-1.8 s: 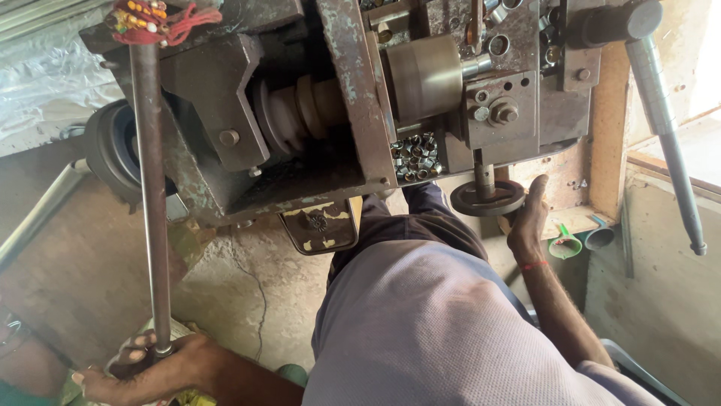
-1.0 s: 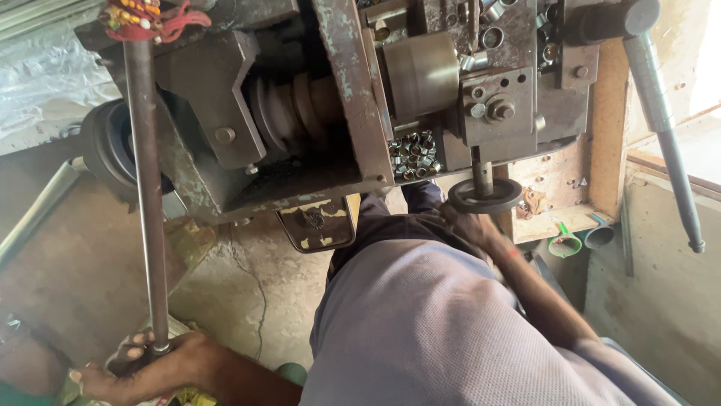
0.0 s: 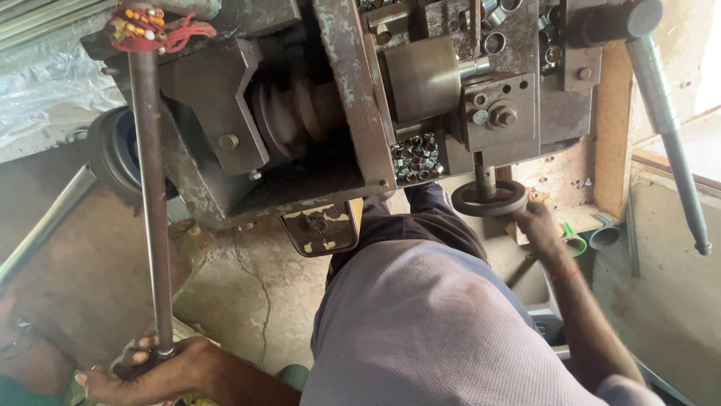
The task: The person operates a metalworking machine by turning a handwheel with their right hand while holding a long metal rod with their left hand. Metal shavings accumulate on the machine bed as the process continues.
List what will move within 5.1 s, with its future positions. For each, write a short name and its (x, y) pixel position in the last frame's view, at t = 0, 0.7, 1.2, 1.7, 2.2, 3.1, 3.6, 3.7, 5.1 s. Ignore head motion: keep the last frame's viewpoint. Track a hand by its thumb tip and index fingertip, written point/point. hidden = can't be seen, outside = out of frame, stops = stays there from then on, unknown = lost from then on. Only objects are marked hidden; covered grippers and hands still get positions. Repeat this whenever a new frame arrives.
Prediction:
left hand: (84, 380)/(110, 365) (84, 379)/(109, 363) (86, 376)/(121, 369) (88, 379)/(95, 362) (83, 382)/(108, 366) (83, 381)/(103, 362) (87, 382)/(114, 368) (88, 380)/(113, 366) (81, 386)/(117, 372)
right hand: (498, 211)/(494, 198) (546, 176)/(501, 183) (527, 189)/(496, 195) (496, 219)/(483, 216) (458, 213)/(455, 206) (551, 177)/(504, 185) (529, 191)/(497, 205) (502, 204)/(485, 221) (481, 210)/(470, 216)

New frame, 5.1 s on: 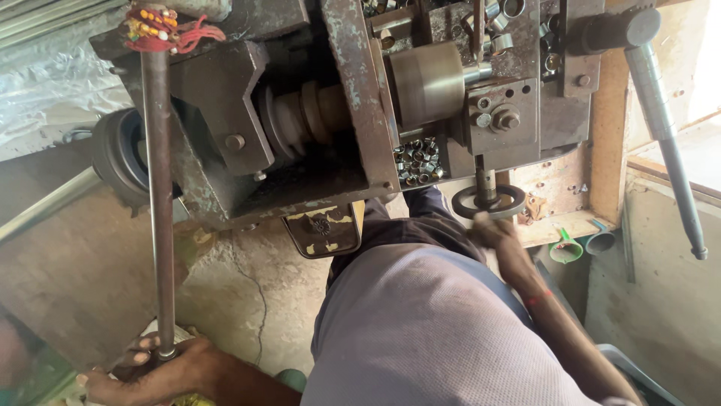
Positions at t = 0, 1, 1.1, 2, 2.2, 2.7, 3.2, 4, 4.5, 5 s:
left hand: (86, 380)/(122, 366) (95, 369)/(117, 355) (117, 353)/(117, 354) (127, 358)/(110, 368) (91, 374)/(129, 367) (90, 379)/(124, 366) (92, 382)/(131, 366) (108, 364)/(113, 357) (87, 372)/(127, 364) (87, 377)/(122, 361)
right hand: (484, 213)/(473, 219) (537, 191)/(499, 200) (485, 209)/(472, 220) (470, 217)/(458, 209) (497, 219)/(488, 210) (543, 189)/(503, 190) (549, 178)/(501, 187) (477, 229)/(468, 231) (476, 214)/(460, 219) (519, 200)/(493, 209)

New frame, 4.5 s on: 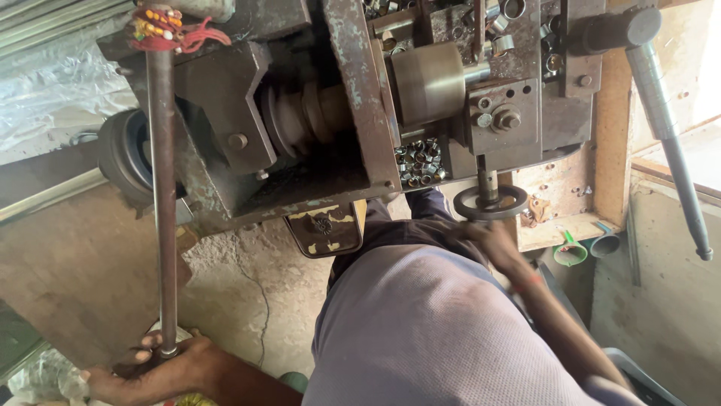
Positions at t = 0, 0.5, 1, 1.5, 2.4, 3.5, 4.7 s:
black handwheel: (490, 202) (490, 202) (492, 200) (491, 202) (499, 229) (483, 243) (483, 243)
long steel lever rod with red thread: (164, 203) (162, 204) (162, 201) (163, 201) (214, 155) (174, 179) (206, 178)
left hand: (87, 373)/(127, 365) (87, 377)/(122, 362) (92, 375)/(120, 361) (93, 372)/(121, 361) (138, 326)/(147, 311) (220, 286)/(209, 275) (243, 288)/(228, 273)
right hand: (475, 213)/(459, 219) (518, 199)/(492, 209) (547, 176)/(500, 184) (466, 208)/(468, 214) (467, 230)/(460, 232) (487, 203)/(500, 205) (492, 57)/(472, 26)

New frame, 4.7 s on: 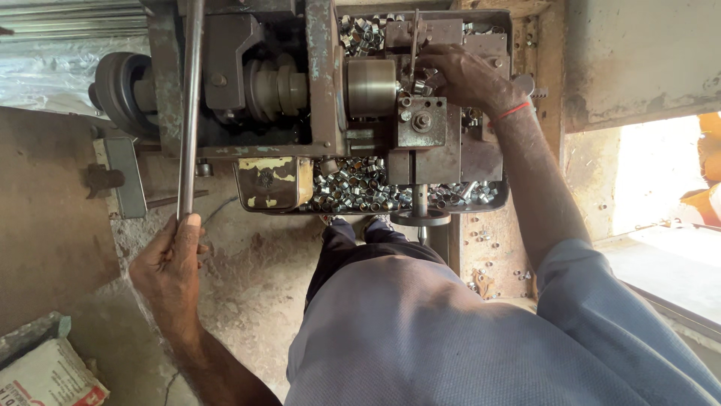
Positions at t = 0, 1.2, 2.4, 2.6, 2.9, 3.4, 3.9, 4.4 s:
long steel lever rod with red thread: (190, 113) (173, 107) (171, 116) (159, 121) (150, 125) (160, 117) (180, 113) (170, 113)
short shiny metal tube piece: hidden hidden (481, 71) (450, 128) (425, 150) (408, 163) (381, 161) (448, 99)
left hand: (194, 220)/(184, 213) (189, 219)/(178, 211) (190, 227)/(177, 219) (183, 234)/(172, 227) (178, 238)/(169, 230) (181, 229)/(174, 220) (195, 218)/(187, 209) (189, 222)/(181, 214)
right hand: (432, 91)/(415, 66) (435, 44)/(414, 34) (488, 78)/(486, 58) (471, 131)/(452, 130) (447, 146)/(432, 161) (428, 170)/(412, 172) (384, 182)/(392, 173) (441, 109)/(461, 83)

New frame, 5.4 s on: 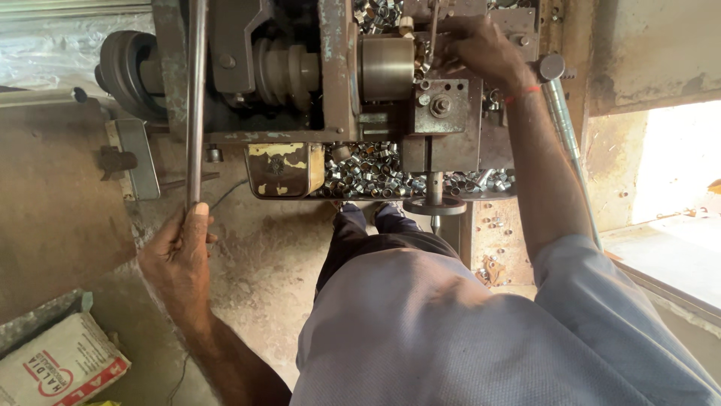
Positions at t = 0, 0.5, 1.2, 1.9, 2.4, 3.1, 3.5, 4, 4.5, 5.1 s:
black handwheel: (435, 206) (435, 206) (435, 206) (435, 206) (435, 206) (436, 211) (428, 197) (426, 189) (425, 205) (433, 219)
long steel lever rod with red thread: (196, 101) (201, 100) (200, 103) (169, 142) (174, 131) (193, 134) (166, 195) (167, 240) (153, 226) (140, 231)
left hand: (201, 208)/(192, 200) (204, 210)/(196, 201) (204, 210)/(193, 200) (138, 290)/(158, 284) (58, 270)/(96, 250) (88, 267)/(111, 265) (135, 328)/(101, 344) (155, 370)/(127, 385) (137, 364)/(96, 370) (118, 334)/(47, 370)
right hand: (448, 46)/(430, 37) (428, 55)/(426, 38) (461, 41)/(453, 26) (457, 220)/(461, 215) (465, 227)/(465, 225) (406, 209)/(409, 215) (405, 204)/(415, 200) (413, 196)/(411, 175) (405, 212)/(403, 204) (396, 243)/(401, 258)

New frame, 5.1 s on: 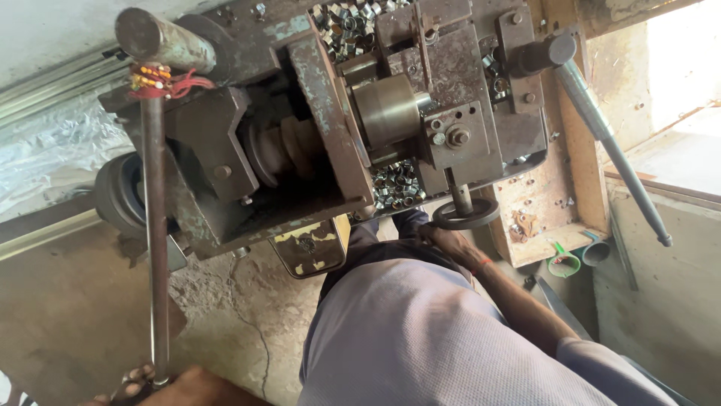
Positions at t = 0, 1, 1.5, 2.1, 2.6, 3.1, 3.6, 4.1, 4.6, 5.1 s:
black handwheel: (465, 213) (465, 238) (469, 245) (464, 250) stops
long steel lever rod with red thread: (157, 237) (154, 207) (160, 178) (155, 169) (166, 156) (161, 155) (172, 155) (154, 163) stops
left hand: (146, 348)/(81, 395) (100, 369)/(54, 367) (48, 330)/(50, 309) (20, 314)/(36, 299) (74, 303)/(52, 287) (67, 297)/(43, 285) (97, 302)/(55, 295) (9, 312)/(31, 293) (39, 305)/(24, 294) (57, 306)/(36, 293)
right hand: (420, 228)/(423, 243) (472, 245)/(466, 236) (518, 248)/(484, 254) (523, 248)/(480, 260) (514, 249)/(477, 263) (478, 266)/(468, 260) (455, 257)/(450, 250) (443, 256)/(442, 257) (519, 244)/(485, 271) (517, 243)/(473, 244)

